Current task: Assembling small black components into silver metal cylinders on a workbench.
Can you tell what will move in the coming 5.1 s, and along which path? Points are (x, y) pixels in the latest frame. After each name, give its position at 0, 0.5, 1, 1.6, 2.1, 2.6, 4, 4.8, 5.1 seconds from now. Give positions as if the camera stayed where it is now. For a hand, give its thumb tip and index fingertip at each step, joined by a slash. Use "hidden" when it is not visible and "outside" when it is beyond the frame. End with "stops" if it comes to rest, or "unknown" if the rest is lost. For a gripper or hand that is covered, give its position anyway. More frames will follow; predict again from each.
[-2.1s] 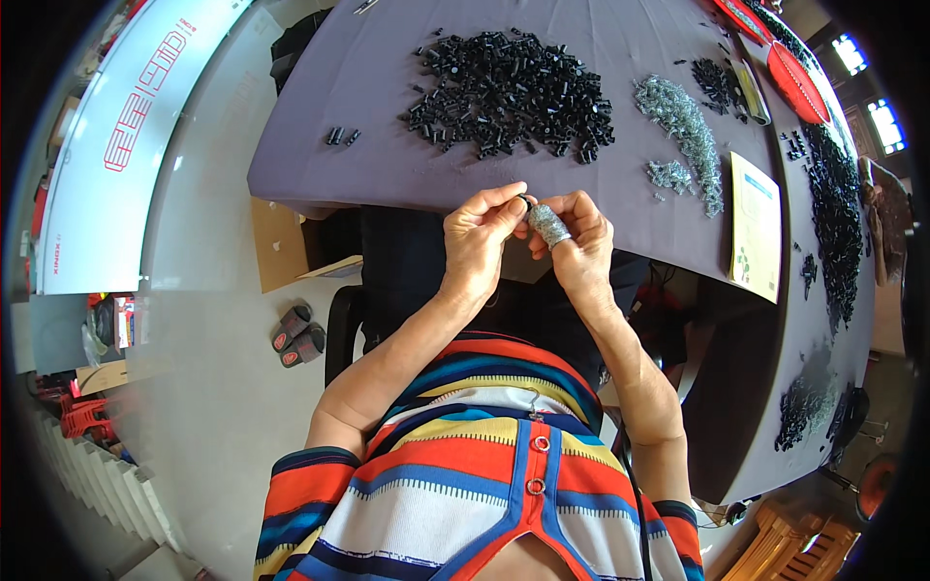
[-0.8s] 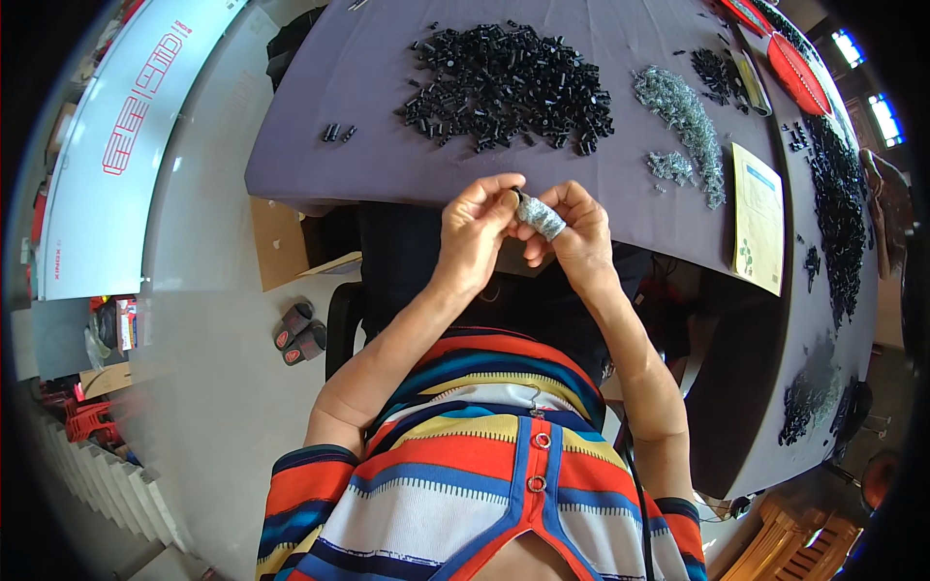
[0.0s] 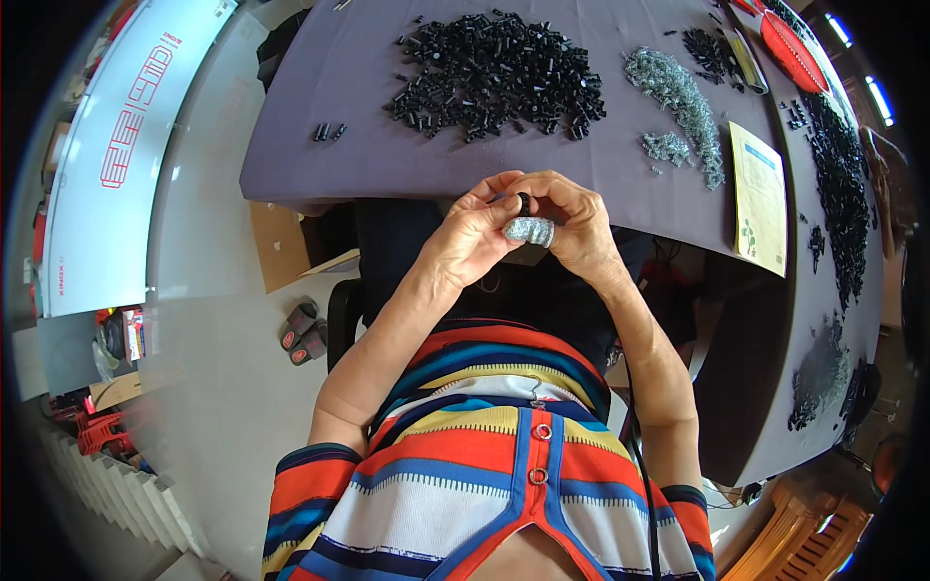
small black cylindrical assembly: (523, 203) (527, 194) (342, 123) hidden hidden hidden hidden hidden hidden
left hand: (509, 199)/(518, 174) (508, 187)/(505, 164) (353, 122)/(342, 116) (334, 128)/(330, 118) (282, 228)/(287, 227) (285, 219)/(286, 215) (513, 124)/(508, 116) (604, 162)/(594, 161) (602, 156)/(593, 161)
right hand: (511, 223)/(514, 193) (516, 219)/(517, 174) (557, 186)/(548, 169) (552, 188)/(548, 178) (554, 187)/(549, 173) (546, 201)/(537, 184) (625, 168)/(616, 149) (628, 170)/(628, 150) (654, 168)/(656, 150)

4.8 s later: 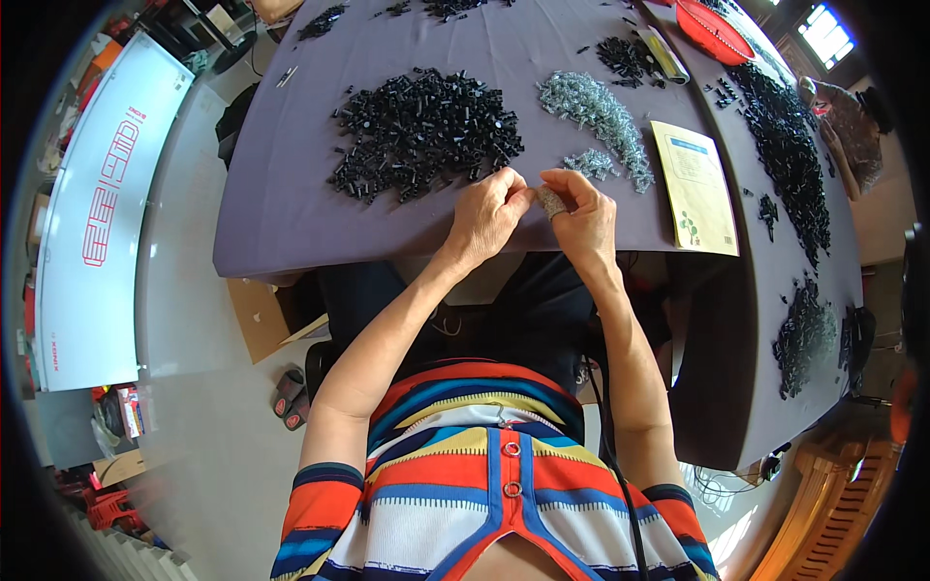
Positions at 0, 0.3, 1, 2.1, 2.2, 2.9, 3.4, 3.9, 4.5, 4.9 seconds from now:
small black cylindrical assembly: hidden hidden hidden (487, 209) (487, 211) (416, 223) (419, 215) (448, 227) stops
left hand: (527, 192)/(519, 193) (524, 187)/(518, 194) (454, 181)/(443, 182) (484, 214)/(485, 202) (482, 216)/(485, 204) (421, 229)/(415, 218) (422, 225)/(419, 211) (444, 234)/(450, 220) (440, 226)/(443, 205) (445, 226)/(448, 208)
right hand: (552, 194)/(548, 175) (577, 185)/(575, 168) (541, 205)/(529, 192) (515, 217)/(505, 201) (513, 220)/(504, 205) (465, 197)/(459, 188) (471, 190)/(464, 177) (476, 231)/(463, 220) (472, 238)/(464, 227) (483, 241)/(466, 227)

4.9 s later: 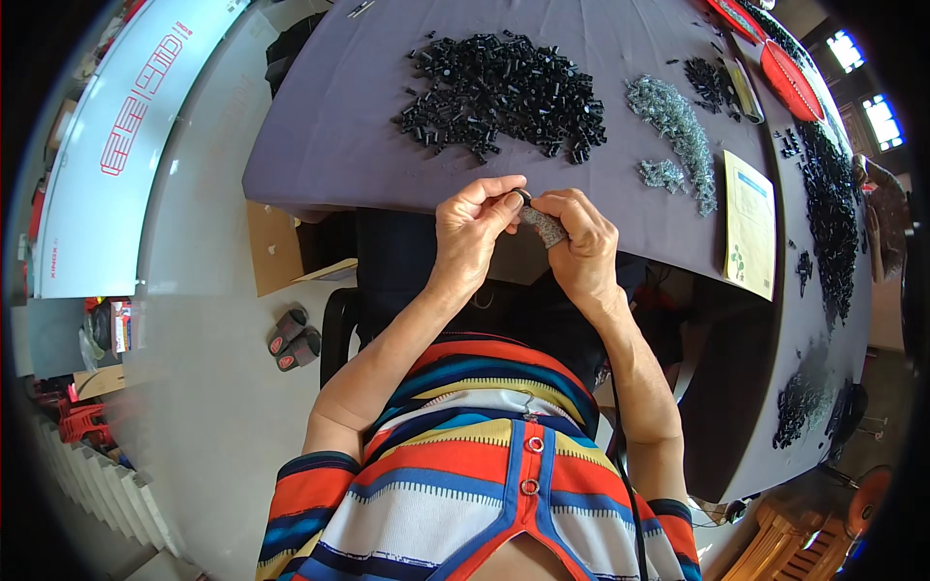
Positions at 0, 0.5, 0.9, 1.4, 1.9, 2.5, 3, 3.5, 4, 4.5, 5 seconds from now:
small black cylindrical assembly: (522, 196) (524, 200) (521, 205) (532, 212) (532, 215) (533, 219) (480, 191) (431, 172) (388, 158) (352, 147) (352, 147)
left hand: (518, 196)/(524, 179) (522, 196)/(528, 181) (514, 198)/(513, 172) (524, 207)/(529, 182) (518, 211)/(526, 186) (515, 214)/(523, 193) (464, 181)/(470, 170) (379, 156)/(379, 148) (391, 148)/(396, 135) (553, 138)/(557, 127) (553, 171)/(558, 159)
right hand: (551, 221)/(541, 203) (543, 224)/(538, 211) (533, 229)/(538, 199) (515, 242)/(522, 204) (514, 238)/(520, 205) (515, 234)/(522, 209) (660, 195)/(650, 176) (639, 181)/(635, 173) (622, 191)/(616, 176) (616, 197)/(609, 177) (606, 199)/(598, 173)

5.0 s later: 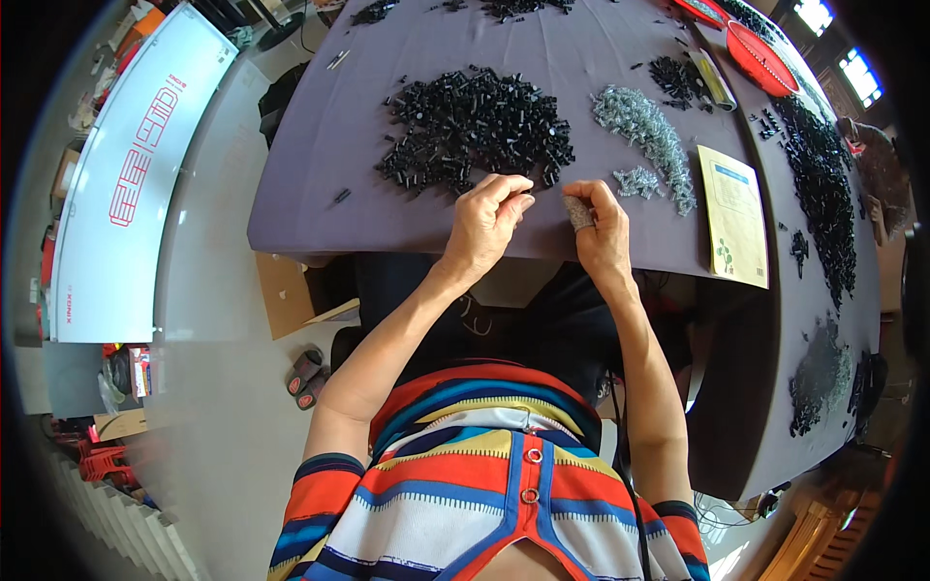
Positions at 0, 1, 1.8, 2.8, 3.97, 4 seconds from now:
small black cylindrical assembly: hidden (494, 229) (442, 210) (490, 233) stops
left hand: (527, 197)/(529, 185) (488, 239)/(492, 224) (448, 218)/(445, 205) (483, 238)/(487, 229) (480, 232)/(480, 217) (480, 233)/(481, 217)
right hand: (583, 216)/(571, 192) (508, 241)/(498, 225) (473, 198)/(472, 188) (503, 240)/(501, 231) (503, 247)/(498, 239) (502, 247)/(498, 239)

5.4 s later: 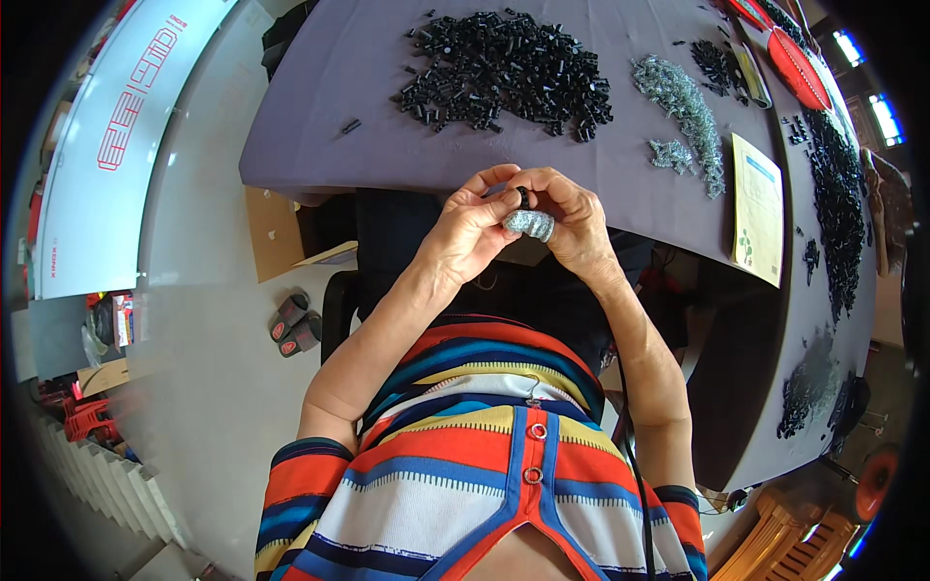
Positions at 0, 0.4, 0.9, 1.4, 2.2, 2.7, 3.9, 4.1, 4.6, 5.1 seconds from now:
small black cylindrical assembly: (522, 198) (523, 197) (490, 175) hidden hidden (361, 127) stops
left hand: (509, 195)/(517, 168) (505, 196)/(508, 169) (478, 172)/(476, 156) (429, 154)/(425, 144) (369, 123)/(370, 116) (465, 132)/(466, 127) (548, 143)/(549, 136) (538, 149)/(541, 140) (572, 119)/(582, 108) (572, 132)/(574, 122)
right hand: (510, 217)/(515, 191) (510, 211)/(510, 190) (669, 174)/(660, 159) (662, 178)/(655, 159) (654, 185)/(650, 169) (636, 171)/(627, 155) (631, 165)/(629, 147) (628, 172)/(622, 150) (626, 173)/(620, 149) (620, 169)/(614, 147)

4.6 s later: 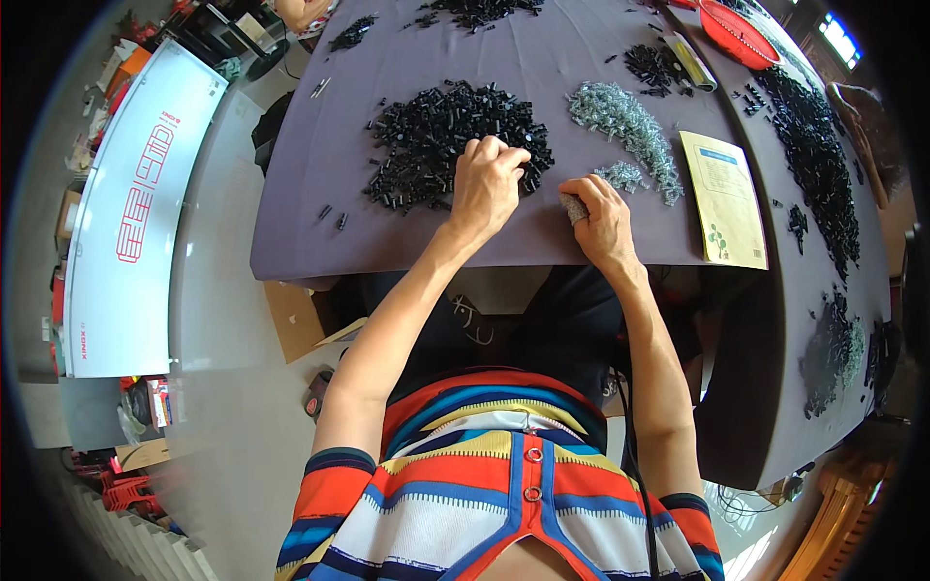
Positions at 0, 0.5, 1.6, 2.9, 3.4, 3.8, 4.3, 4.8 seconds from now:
small black cylindrical assembly: hidden (513, 183) (506, 242) (485, 237) stops
left hand: (519, 172)/(525, 160) (521, 185)/(520, 175) (498, 250)/(508, 239) (480, 245)/(484, 228) (473, 242)/(476, 223) stops
right hand: (581, 208)/(568, 188) (573, 206)/(561, 188) (526, 247)/(518, 227) (515, 249)/(502, 233) (504, 256)/(499, 242) (507, 258)/(498, 245) (515, 254)/(501, 245) (508, 257)/(498, 248)

